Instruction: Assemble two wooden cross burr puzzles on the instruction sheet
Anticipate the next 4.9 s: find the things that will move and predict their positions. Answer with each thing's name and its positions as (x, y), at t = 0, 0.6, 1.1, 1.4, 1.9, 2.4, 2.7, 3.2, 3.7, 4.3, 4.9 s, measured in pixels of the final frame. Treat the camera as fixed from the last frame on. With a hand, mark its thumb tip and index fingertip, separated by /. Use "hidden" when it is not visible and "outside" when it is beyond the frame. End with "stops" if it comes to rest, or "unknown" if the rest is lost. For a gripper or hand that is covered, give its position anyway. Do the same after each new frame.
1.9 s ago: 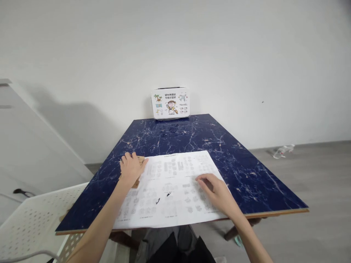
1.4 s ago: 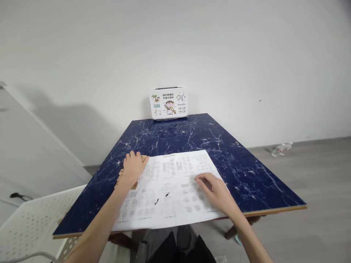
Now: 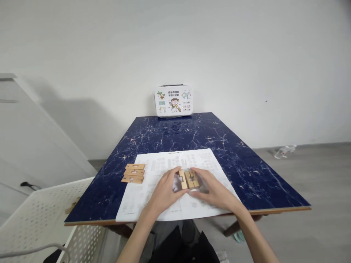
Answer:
short notched wooden block: (183, 180) (184, 180) (186, 187) (188, 194) (186, 199) (186, 205) (186, 206) (181, 183) (172, 178) (169, 177) (174, 178)
short notched wooden block: (194, 179) (197, 177) (193, 185) (193, 188) (190, 196) (188, 205) (187, 207) (183, 183) (178, 177) (172, 183) (175, 187)
left hand: (187, 190)/(182, 168) (188, 190)/(185, 167) (191, 195)/(186, 169) (196, 207)/(192, 180) (189, 219)/(190, 176) (189, 226)/(192, 181) (188, 229)/(191, 182) (180, 181)/(186, 173) (173, 176)/(174, 173) (172, 179)/(171, 173) (172, 180)/(173, 175)
right hand: (193, 192)/(191, 170) (192, 184)/(196, 168) (195, 197)/(188, 173) (197, 203)/(184, 175) (195, 217)/(179, 185) (194, 226)/(177, 195) (190, 230)/(174, 194) (182, 195)/(179, 170) (185, 190)/(186, 166) (191, 187)/(190, 183) (189, 189)/(188, 185)

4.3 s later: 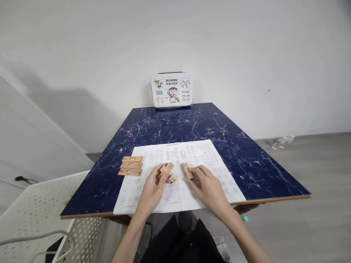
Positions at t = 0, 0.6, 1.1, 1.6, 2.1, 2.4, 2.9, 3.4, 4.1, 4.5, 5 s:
short notched wooden block: (167, 169) (171, 170) (170, 174) (170, 174) (171, 174) (172, 174) (172, 179) (176, 184) (175, 187) (177, 187) (178, 183)
short notched wooden block: (169, 175) (173, 179) (173, 184) (173, 184) (174, 184) (174, 185) (173, 184) (178, 189) (177, 192) (178, 192) (179, 187)
short notched wooden block: (188, 171) (186, 174) (176, 176) (176, 175) (176, 175) (176, 176) (172, 176) (176, 181) (174, 184) (174, 188) (177, 184)
left hand: (169, 171)/(168, 165) (170, 172)/(171, 167) (170, 174)/(175, 167) (171, 175)/(176, 167) (171, 174)/(175, 167) (170, 175)/(175, 166) (180, 189)/(173, 165) (180, 195)/(181, 173) (182, 199)/(179, 173) (181, 196)/(181, 176) (182, 194)/(177, 167)
right hand: (189, 179)/(189, 174) (188, 182)/(186, 177) (183, 182)/(183, 176) (185, 183)/(181, 177) (185, 183)/(181, 174) (184, 184)/(180, 173) (184, 178)/(183, 172) (179, 187)/(183, 175) (184, 180)/(180, 179) (185, 179)/(184, 189) (186, 177)/(185, 185)

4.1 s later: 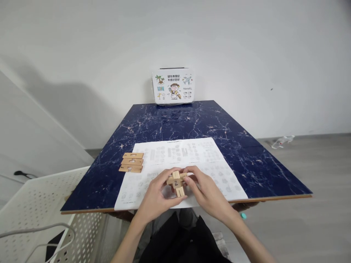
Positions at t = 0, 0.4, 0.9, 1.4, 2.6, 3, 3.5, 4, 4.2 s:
short notched wooden block: (178, 183) (178, 184) (179, 180) (208, 139) (203, 139) (211, 136) stops
short notched wooden block: (179, 188) (180, 189) (181, 184) (208, 140) (203, 139) (211, 136) stops
short notched wooden block: (177, 180) (176, 185) (178, 181) (208, 140) (203, 139) (211, 136) stops
flat wooden slat with side notch: (130, 169) (130, 169) (130, 169) (130, 169) (130, 169) (135, 168) (137, 168) stops
left hand: (184, 196)/(181, 170) (183, 193)/(183, 173) (184, 191)/(179, 164) (181, 185)/(181, 172) (141, 165)/(134, 153) (141, 164)/(134, 155) (144, 164)/(133, 162) (140, 162)/(131, 164) (140, 161)/(130, 164)
right hand: (186, 177)/(182, 176) (187, 176)/(186, 186) (189, 174)/(187, 182) (212, 137)/(214, 142) (190, 148)/(190, 142) (196, 169)/(193, 167) (195, 175)/(192, 179) stops

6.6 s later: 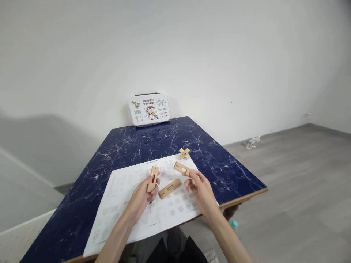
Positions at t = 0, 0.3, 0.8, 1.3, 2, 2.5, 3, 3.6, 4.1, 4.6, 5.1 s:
flat slotted wooden slat: (153, 179) (150, 184) (151, 189) (151, 188) (156, 185) (153, 186) (151, 187) stops
flat slotted wooden slat: (169, 188) (169, 188) (169, 188) (169, 188) (169, 188) (171, 189) (166, 181) (165, 182) (161, 179) (164, 181) (167, 181)
flat wooden slat with side notch: (183, 169) (181, 171) (178, 179) (175, 179) (176, 177) (176, 177) (176, 177) (181, 193) (172, 181) (176, 180) (177, 181)
left hand: (155, 175)/(160, 175) (155, 186)/(159, 185) (150, 187)/(157, 198) (156, 191)/(157, 196) (157, 184)/(154, 191) (173, 193)/(169, 191) (167, 183)/(168, 186) (163, 187)/(167, 180) (160, 186)/(161, 179) (166, 189)/(166, 178) (168, 193)/(169, 174)
right hand: (191, 171)/(188, 175) (190, 174)/(186, 176) (186, 176)/(185, 180) (183, 178)/(185, 180) (186, 176)/(184, 177) (186, 175)/(183, 178) (187, 174)/(184, 179) (186, 175)/(185, 182) (179, 181)/(180, 181) (178, 181)/(182, 184) (177, 183)/(180, 186)

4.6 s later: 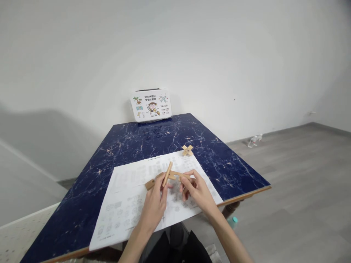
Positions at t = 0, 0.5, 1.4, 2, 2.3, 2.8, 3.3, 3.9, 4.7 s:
flat slotted wooden slat: (154, 182) (154, 182) (154, 182) (154, 182) (154, 182) (154, 182) (156, 179) (151, 179) (182, 171)
flat slotted wooden slat: (167, 175) (170, 176) (178, 179) (175, 179) (174, 180) (175, 182) (179, 175) (179, 175) (185, 173)
flat wooden slat with side notch: (179, 175) (179, 176) (176, 178) (173, 176) (172, 177) (172, 178) (175, 172) (175, 171) (178, 185)
left hand: (168, 184)/(168, 173) (171, 188)/(172, 169) (173, 192)/(179, 175) (171, 190)/(175, 178) (172, 191)/(174, 181) (171, 194)/(173, 183) (154, 184)/(154, 177) (149, 179)/(147, 180) (184, 175)/(187, 169)
right hand: (181, 177)/(184, 179) (180, 178)/(183, 182) (179, 182)/(181, 191) (179, 182)/(174, 189) (178, 183)/(175, 190) (178, 184)/(176, 190) (183, 175)/(179, 182) (184, 174)/(180, 181) (190, 170)/(187, 179)

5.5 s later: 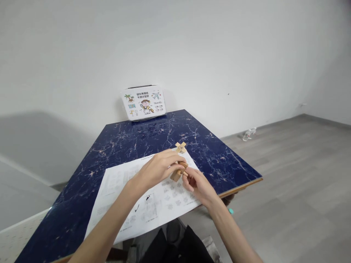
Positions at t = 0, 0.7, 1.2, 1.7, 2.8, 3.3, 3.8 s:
flat slotted wooden slat: (180, 167) (176, 168) (171, 172) (171, 174) (175, 170) (193, 155) (190, 157)
flat slotted wooden slat: (177, 174) (172, 174) (173, 175) (175, 174) (175, 170) (193, 155) (190, 157)
flat wooden slat with side notch: (176, 176) (174, 175) (172, 175) (171, 175) (175, 170) (193, 155) (190, 157)
left hand: (182, 164)/(187, 166) (179, 166)/(182, 168) (173, 174)/(173, 157) (175, 182)/(176, 168) (155, 173)/(156, 167) (116, 195)/(115, 187) (97, 209)/(96, 203)
right hand: (184, 166)/(186, 179) (178, 171)/(179, 180) (178, 175)/(183, 188) (177, 186)/(178, 195) (183, 170)/(188, 185) (197, 155)/(198, 166) (193, 172)/(197, 182)

